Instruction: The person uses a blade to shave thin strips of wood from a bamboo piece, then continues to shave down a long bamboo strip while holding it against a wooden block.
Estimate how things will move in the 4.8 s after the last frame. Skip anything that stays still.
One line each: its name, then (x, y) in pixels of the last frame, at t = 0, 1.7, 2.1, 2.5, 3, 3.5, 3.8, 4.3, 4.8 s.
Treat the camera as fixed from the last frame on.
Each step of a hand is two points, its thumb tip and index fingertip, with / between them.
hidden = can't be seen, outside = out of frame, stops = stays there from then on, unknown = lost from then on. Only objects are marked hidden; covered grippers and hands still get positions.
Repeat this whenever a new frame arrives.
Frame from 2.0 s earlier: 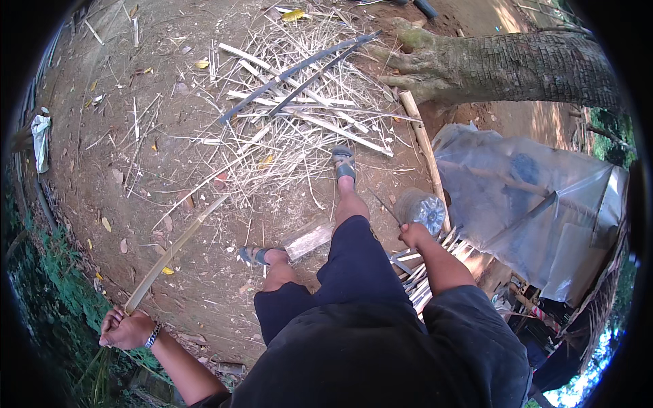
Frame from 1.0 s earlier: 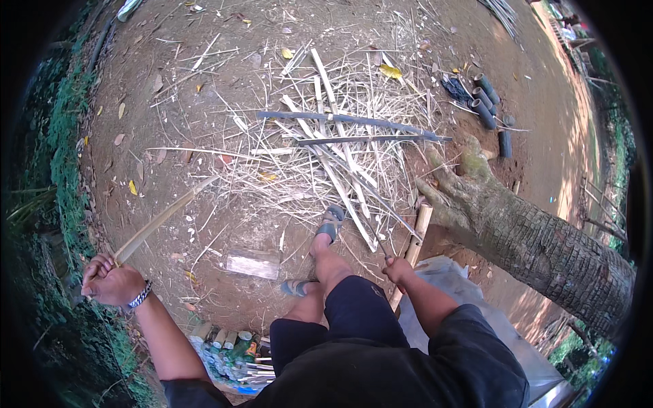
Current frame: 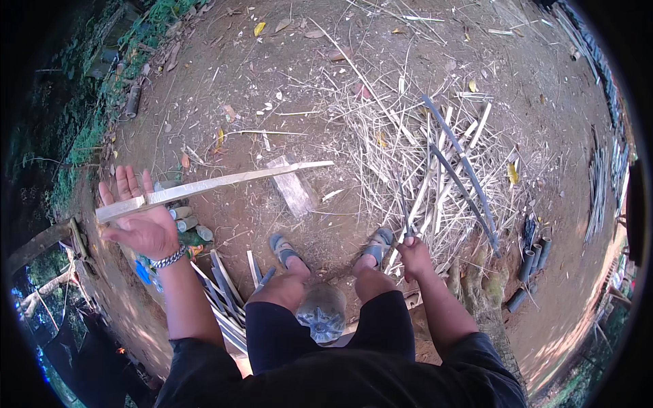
long bamboo strip: (209, 184) (230, 217) (231, 237) (229, 267) (222, 308) (229, 298) (241, 290) (257, 306) (264, 310)
machete with reddish handle: (404, 209) (384, 305) (396, 333) (377, 272) (379, 270) (371, 257) (346, 240) (281, 224) (274, 233)
left hand: (102, 233)/(111, 180) (157, 260)/(164, 241) (167, 279)/(174, 253) (172, 300)/(174, 276) (168, 347)/(165, 320) (173, 315)/(179, 295) (185, 301)/(194, 286) (205, 332)/(219, 312) (217, 343)/(230, 321)
right hand: (398, 249)/(404, 246) (347, 358)/(330, 332) (341, 388)/(331, 359) (349, 298)/(360, 292) (356, 287)/(364, 287) (353, 277)/(362, 275) (341, 272)/(352, 262) (298, 255)/(306, 243) (300, 261)/(303, 253)

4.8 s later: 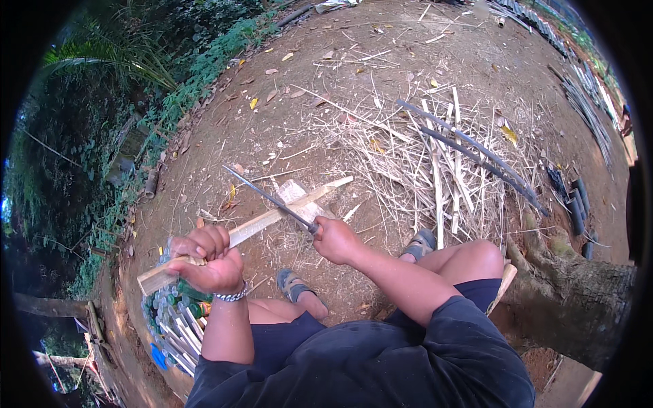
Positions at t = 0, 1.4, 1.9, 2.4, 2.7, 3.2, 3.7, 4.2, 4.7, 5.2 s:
long bamboo strip: (251, 226) (254, 209) (275, 184) (267, 190) (263, 193) (266, 193) (268, 209) (282, 194) (284, 193) (265, 183)
machete with reddish handle: (280, 205) (264, 219) (361, 190) (358, 195) (344, 196) (396, 169) (300, 195) (322, 194) (353, 192) (369, 186)
left hand: (166, 272)/(200, 253) (143, 261)/(177, 246) (135, 225)/(165, 221) unknown
right hand: (317, 240)/(319, 233) (316, 232)/(317, 231) (357, 209)/(358, 208) (368, 211)/(371, 212) (356, 211)/(362, 214) (398, 191)/(403, 193) (336, 227)/(338, 220) (348, 219)/(350, 216) (366, 211)/(369, 214) (373, 210)/(377, 211)

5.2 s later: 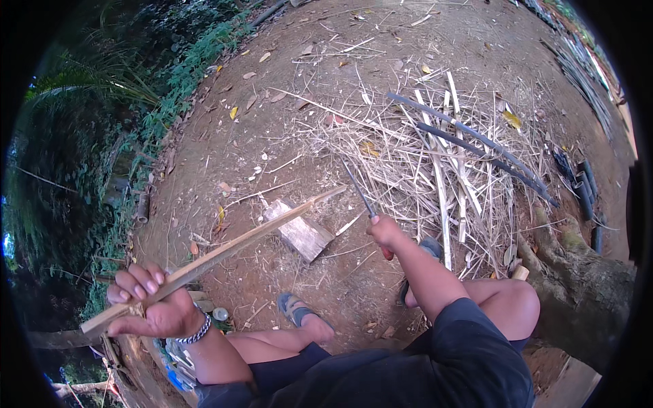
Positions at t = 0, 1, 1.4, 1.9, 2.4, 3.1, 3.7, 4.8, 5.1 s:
long bamboo strip: (231, 248) (245, 322) (244, 311) (232, 286) (249, 238) (256, 229) (249, 234) (243, 240) (246, 234)
machete with reddish handle: (363, 199) (252, 262) (300, 236) (272, 231) (364, 204) (278, 216) (340, 197) (321, 201) (326, 199)
left hand: (109, 335)/(127, 295) (172, 397)/(196, 356) (170, 396)/(193, 354) (140, 375)/(165, 340) (109, 337)/(134, 310) (83, 311)/(111, 296) (81, 323)/(113, 305) (102, 332)/(124, 307) (97, 324)/(119, 301)
right hand: (370, 226)/(375, 226) (312, 299)/(311, 284) (331, 285)/(331, 274) (327, 260)/(327, 251) (362, 232)/(364, 228) (320, 245)/(319, 236) (353, 222)/(354, 219) (340, 229)/(341, 226) (342, 227)/(342, 223)

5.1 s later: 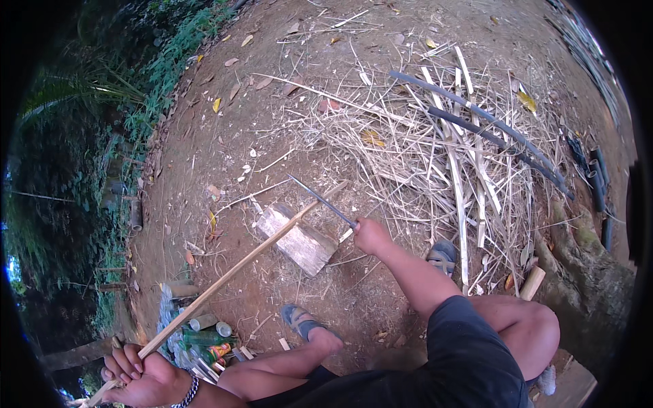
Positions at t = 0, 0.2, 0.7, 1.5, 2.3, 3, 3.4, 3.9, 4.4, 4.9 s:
long bamboo strip: (234, 269) (234, 267) (232, 264) (195, 325) (213, 352) (223, 331) (233, 298) (241, 265) (225, 301) (229, 327)
machete with reddish handle: (328, 204) (324, 202) (366, 201) (298, 231) (245, 283) (246, 276) (285, 242) (346, 198) (284, 240) (285, 259)
left hand: (101, 394)/(113, 372) (97, 390)/(110, 371) (96, 380)/(105, 358) (117, 399)/(104, 350) outside/(145, 386) outside/(143, 389) outside/(136, 385) (110, 400)/(119, 368) outside/(146, 385) outside/(171, 401)
right hand: (347, 237)/(348, 231) (351, 233)/(353, 228) (379, 223)/(383, 223) (326, 283)/(329, 270) (313, 312)/(313, 301) (323, 277)/(321, 271) (341, 251)/(343, 245) (372, 222)/(377, 219) (327, 275)/(329, 268) (336, 267)/(338, 260)

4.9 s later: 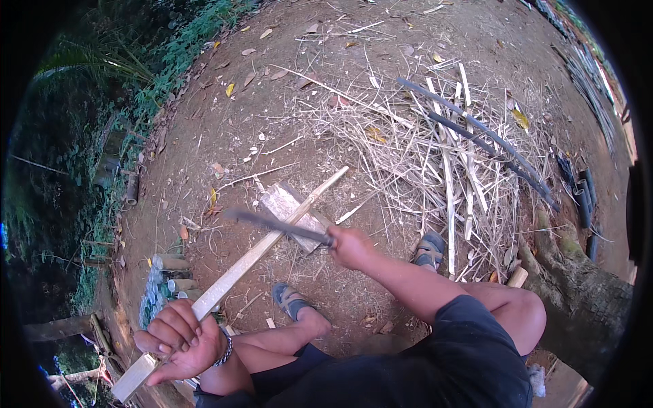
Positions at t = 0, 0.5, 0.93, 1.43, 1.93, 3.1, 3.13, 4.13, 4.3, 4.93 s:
long bamboo strip: (243, 264) (246, 248) (253, 234) (253, 227) (251, 228) (221, 230) (222, 231) (222, 267) (228, 250) (246, 222)
machete with reddish handle: (288, 228) (309, 197) (352, 188) (350, 184) (338, 186) (341, 194) (334, 193) (252, 242) (343, 196) (329, 184)
left hand: (150, 384)/(165, 346) (140, 382)/(154, 346) (115, 368)/(136, 332) (103, 354)/(126, 318) (102, 338)/(123, 303) (97, 313)/(119, 285) (99, 315)/(123, 288) (128, 362)/(153, 324) (119, 348)/(144, 313) (92, 322)/(118, 296)
right hand: (336, 240)/(337, 234) (348, 220)/(349, 217) (370, 213)/(371, 210) (370, 207)/(371, 204) (356, 211)/(357, 208) (347, 237)/(353, 233) (342, 239)/(348, 234) (317, 259)/(318, 252) (350, 228)/(351, 226) (348, 214)/(350, 211)

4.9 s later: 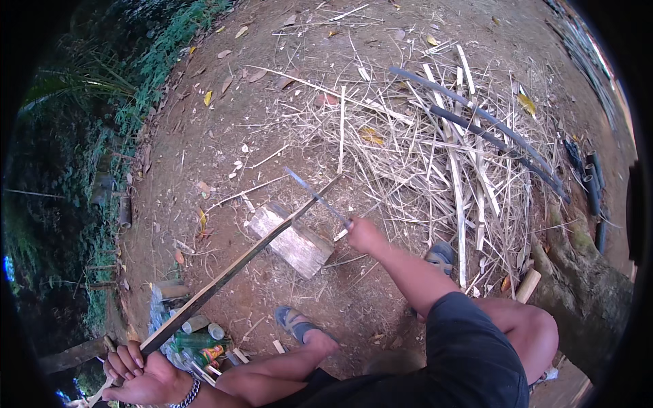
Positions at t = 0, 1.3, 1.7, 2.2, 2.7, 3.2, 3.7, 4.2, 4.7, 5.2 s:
long bamboo strip: (231, 270) (209, 317) (195, 319) (247, 259) (352, 228) hidden hidden (181, 398) (201, 361) (219, 330)
machete with reddish handle: (322, 201) (258, 258) (379, 223) (433, 178) (547, 186) hidden hidden (371, 251) (259, 283) (327, 244)
left hand: (103, 396)/(118, 374) (127, 404)/(131, 380) (116, 405)/(117, 385) (139, 395)/(143, 382) (192, 341)/(207, 326) unknown
right hand: (347, 234)/(348, 229) (310, 298)/(311, 288) (375, 253)/(380, 253) (371, 197)/(377, 200) (470, 194)/(474, 190) unknown

